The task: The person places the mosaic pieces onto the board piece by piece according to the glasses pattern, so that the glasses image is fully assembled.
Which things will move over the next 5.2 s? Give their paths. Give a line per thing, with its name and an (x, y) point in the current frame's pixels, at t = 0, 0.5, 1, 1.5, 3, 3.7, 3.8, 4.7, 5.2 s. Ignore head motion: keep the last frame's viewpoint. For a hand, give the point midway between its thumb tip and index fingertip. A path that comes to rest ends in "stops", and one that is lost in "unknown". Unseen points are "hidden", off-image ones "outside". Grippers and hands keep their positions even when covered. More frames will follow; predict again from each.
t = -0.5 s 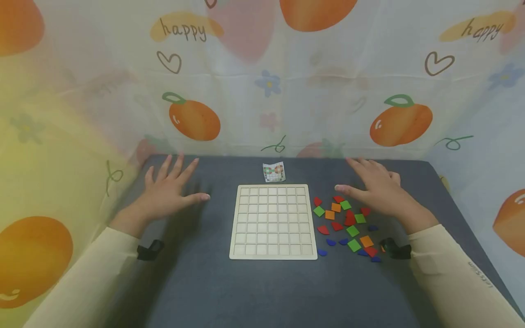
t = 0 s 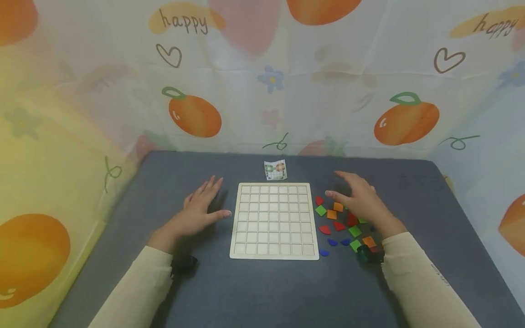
red quarter-circle tile: (319, 200) (319, 200) (318, 199) (315, 200) (284, 193) (265, 196) (262, 197) (250, 197) (244, 196)
left hand: (222, 194) (239, 210) (239, 209) unknown
right hand: (325, 182) (314, 197) (312, 201) (309, 201) (280, 191) (260, 193) (257, 193) (247, 194) (241, 192)

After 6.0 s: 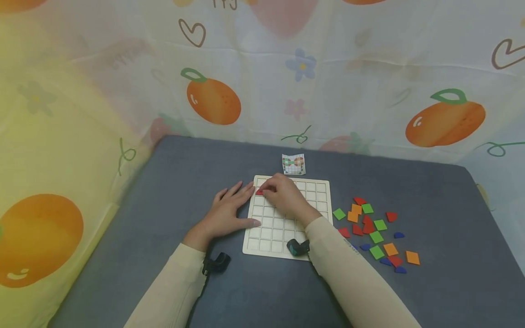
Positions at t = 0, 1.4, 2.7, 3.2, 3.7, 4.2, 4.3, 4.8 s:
green square tile: (367, 209) (367, 209) (367, 209) (367, 209) (369, 208) (375, 208) (376, 207) (376, 201)
right hand: (256, 190) (286, 176) (372, 188) (360, 205) (362, 210) (363, 207) (364, 205) (364, 198)

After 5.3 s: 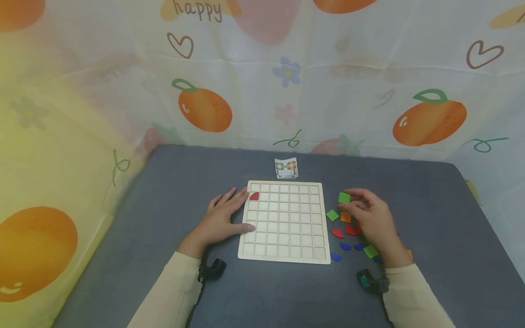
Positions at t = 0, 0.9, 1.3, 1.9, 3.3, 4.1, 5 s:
green square tile: (345, 198) (302, 197) (281, 198) (269, 197) stops
right hand: (337, 198) (297, 199) (276, 200) (262, 197) (262, 190) (304, 178) (353, 186)

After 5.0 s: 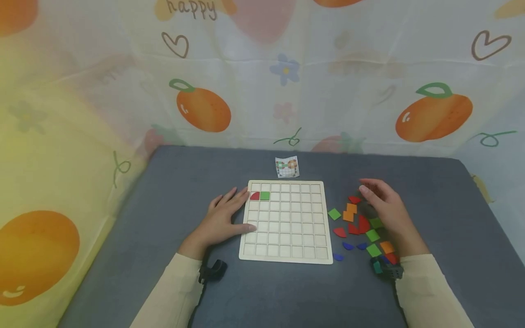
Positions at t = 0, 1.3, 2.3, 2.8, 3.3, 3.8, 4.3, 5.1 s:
red quarter-circle tile: (354, 200) (360, 196) (313, 201) (295, 200) (282, 198) (277, 196) stops
right hand: (354, 184) (350, 196) (307, 202) (290, 200) (278, 197) (274, 194) stops

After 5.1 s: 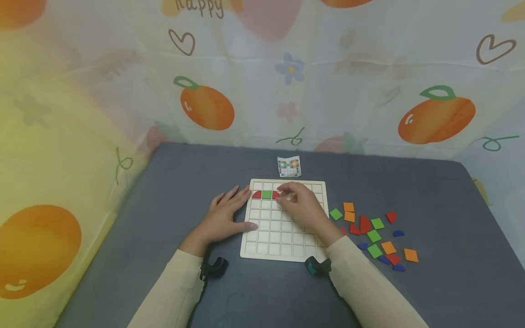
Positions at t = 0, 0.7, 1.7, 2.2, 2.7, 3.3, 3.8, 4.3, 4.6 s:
orange square tile: (348, 207) (348, 207) (348, 207) (348, 207) (352, 205) (338, 205) (310, 206) (281, 206) (267, 205)
right hand: (272, 194) (301, 191) (341, 194) (339, 205) (341, 203) (329, 202) (305, 205) (276, 206) (263, 205)

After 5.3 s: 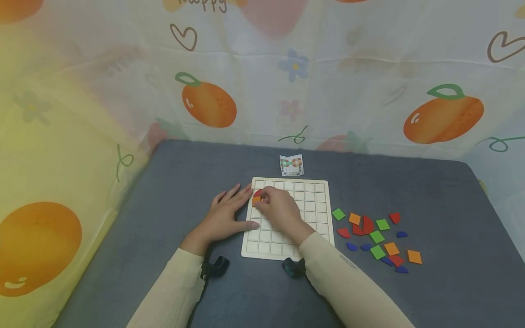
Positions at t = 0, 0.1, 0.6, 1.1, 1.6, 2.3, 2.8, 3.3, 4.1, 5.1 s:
green square tile: (338, 214) (338, 214) (338, 214) (338, 214) (338, 214) (338, 214) (343, 215) (347, 209) (328, 204) (290, 204)
right hand: (252, 200) (251, 199) (252, 197) (273, 193) (312, 194) (335, 207) (335, 215) (339, 205) (325, 204) (286, 204)

